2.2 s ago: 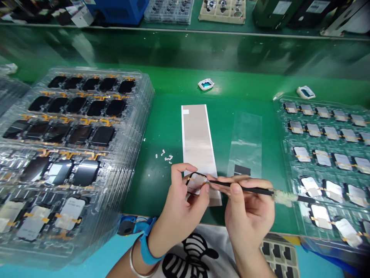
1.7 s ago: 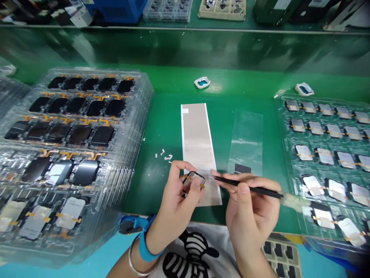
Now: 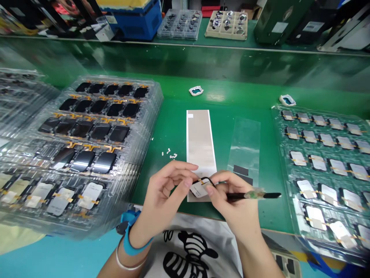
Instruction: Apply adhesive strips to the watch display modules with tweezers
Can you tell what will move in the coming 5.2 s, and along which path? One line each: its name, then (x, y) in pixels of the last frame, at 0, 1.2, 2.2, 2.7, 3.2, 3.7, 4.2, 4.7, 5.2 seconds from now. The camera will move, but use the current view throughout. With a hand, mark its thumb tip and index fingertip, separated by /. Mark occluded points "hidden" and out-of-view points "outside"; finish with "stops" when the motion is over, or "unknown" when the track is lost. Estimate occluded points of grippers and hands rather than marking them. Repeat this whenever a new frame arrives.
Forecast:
black tweezers: (246, 196) (234, 189) (252, 168) (303, 176) (297, 177) (296, 177) (324, 190) (303, 212) (284, 210)
watch display module: (201, 188) (194, 184) (13, 187) (240, 197) (242, 194) (242, 193) (231, 181) (219, 177) (217, 172)
left hand: (196, 178)/(200, 173) (198, 185)/(200, 182) (52, 179)/(26, 180) (234, 198)/(241, 199) (237, 191)/(244, 194) (238, 190)/(246, 192) (233, 183)/(241, 179) (223, 179)/(237, 162) (220, 178)/(228, 152)
right hand: (205, 186)/(208, 188) (200, 179)/(206, 189) (232, 172)/(223, 175) (269, 171)/(276, 172) (269, 171)/(276, 174) (268, 171)/(277, 173) (286, 180)/(301, 182) (252, 188)/(276, 193) (238, 186)/(262, 191)

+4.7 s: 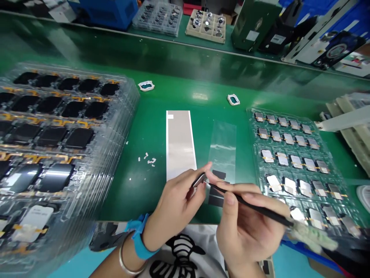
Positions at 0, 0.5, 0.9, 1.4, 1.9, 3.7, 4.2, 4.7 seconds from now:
black tweezers: (269, 214) (253, 213) (251, 214) (249, 208) (248, 208) hidden hidden hidden
watch display module: (198, 181) (196, 177) (196, 175) (196, 175) (196, 175) outside outside outside
watch display module: outside outside outside outside outside outside outside (145, 212)
left hand: (202, 183)/(215, 165) (198, 182)/(207, 155) (195, 180)/(205, 154) (195, 179)/(204, 154) (195, 181)/(204, 155) outside (10, 166)/(1, 164) (134, 212)/(143, 210)
right hand: (227, 192)/(247, 197) (214, 190)/(234, 196) (212, 192)/(232, 197) (212, 189)/(229, 195) (213, 190)/(227, 194) unknown

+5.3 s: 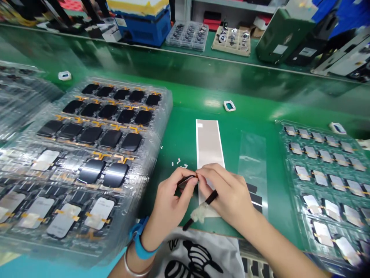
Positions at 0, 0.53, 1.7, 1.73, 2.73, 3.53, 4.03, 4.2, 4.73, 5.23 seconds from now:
black tweezers: (208, 202) (202, 158) (226, 174) (226, 174) (269, 172) (273, 188) (273, 209) (272, 208) (272, 208) (301, 208)
watch display module: (187, 181) (194, 188) (192, 183) (192, 183) (204, 200) (215, 205) (214, 193) stops
left hand: (194, 178)/(196, 183) (201, 189)/(198, 193) (193, 179)/(193, 179) (193, 179)/(193, 180) (205, 200)/(208, 198) (215, 208)/(219, 209) (213, 186)/(214, 186) (214, 187)/(215, 186) (211, 186)/(214, 187) (222, 189)/(212, 193)
right hand: (204, 175)/(196, 174) (190, 161)/(187, 164) (198, 178)/(196, 183) (198, 178)/(197, 183) (249, 170)/(234, 181) (259, 185)/(261, 187) (248, 197)/(260, 202) (247, 196)/(259, 200) (247, 197)/(259, 201) (277, 194)/(290, 200)

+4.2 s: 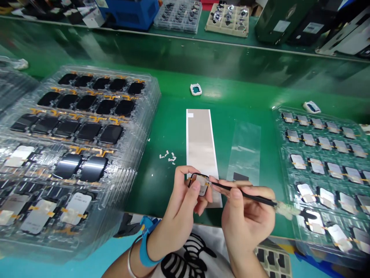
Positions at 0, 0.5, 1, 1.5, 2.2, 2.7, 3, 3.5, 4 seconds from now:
black tweezers: (257, 198) (257, 199) (289, 198) (305, 190) (305, 188) (321, 225) (293, 216) (286, 209) (284, 208)
watch display module: (199, 185) (199, 184) (198, 186) (241, 198) (237, 197) (220, 186) (216, 180) (217, 179) (217, 176)
left hand: (197, 178)/(200, 177) (195, 177)/(199, 178) (208, 181)/(198, 184) (245, 203)/(248, 196) (241, 199)/(247, 194) (226, 187)/(239, 168) (219, 184)/(232, 159) (218, 184)/(228, 158) (218, 181)/(227, 156)
right hand: (233, 186)/(244, 191) (232, 188)/(244, 191) (264, 184)/(278, 189) (274, 180)/(278, 182) (277, 178)/(283, 181) (270, 201)/(292, 209) (251, 195)/(268, 201) (248, 190)/(262, 194) (245, 191)/(263, 194)

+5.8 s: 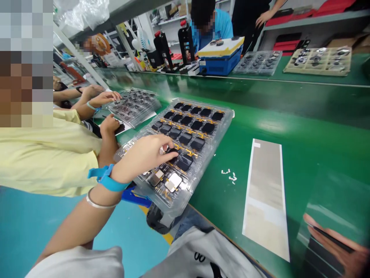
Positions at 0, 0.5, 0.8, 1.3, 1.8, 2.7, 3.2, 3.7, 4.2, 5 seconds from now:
black tweezers: hidden outside (280, 241) (274, 210) (269, 183) (272, 196) (335, 201) (329, 237) (359, 271) (360, 274)
watch display module: (172, 155) (240, 218) (240, 201) (237, 196) (229, 187) (232, 190) (238, 199) (255, 242) (254, 214) (255, 216)
left hand: (176, 150)/(171, 150) (236, 213)/(241, 210) (254, 204)/(255, 208) (244, 192)/(246, 197) (230, 181)/(227, 182) (237, 190)/(235, 188) (243, 200)/(244, 200) (252, 241)/(261, 250) (256, 205)/(255, 207) (257, 206)/(260, 212)

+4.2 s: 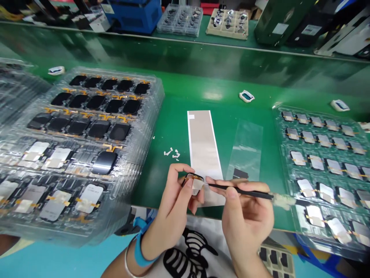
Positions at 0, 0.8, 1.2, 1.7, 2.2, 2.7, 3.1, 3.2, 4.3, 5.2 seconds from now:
black tweezers: (254, 194) (255, 197) (303, 187) (301, 186) (305, 188) (326, 226) (298, 220) (295, 219) (289, 216) hidden
watch display module: (194, 183) (195, 184) (212, 187) (241, 192) (236, 192) (226, 188) (220, 183) (219, 183) (218, 181) (37, 167)
left hand: (191, 176)/(192, 178) (192, 177)/(196, 180) (217, 188)/(217, 189) (243, 194)/(245, 193) (238, 192)/(243, 191) (232, 188)/(245, 176) (223, 189)/(232, 163) (222, 188)/(231, 163) (219, 185)/(228, 160) (40, 168)/(58, 158)
right hand: (231, 186)/(239, 188) (227, 186)/(234, 190) (269, 178)/(278, 179) (270, 179)/(276, 179) (274, 179)/(281, 180) (274, 206)/(302, 212) (252, 202)/(273, 207) (248, 200)/(267, 205) (246, 199)/(263, 200) unknown

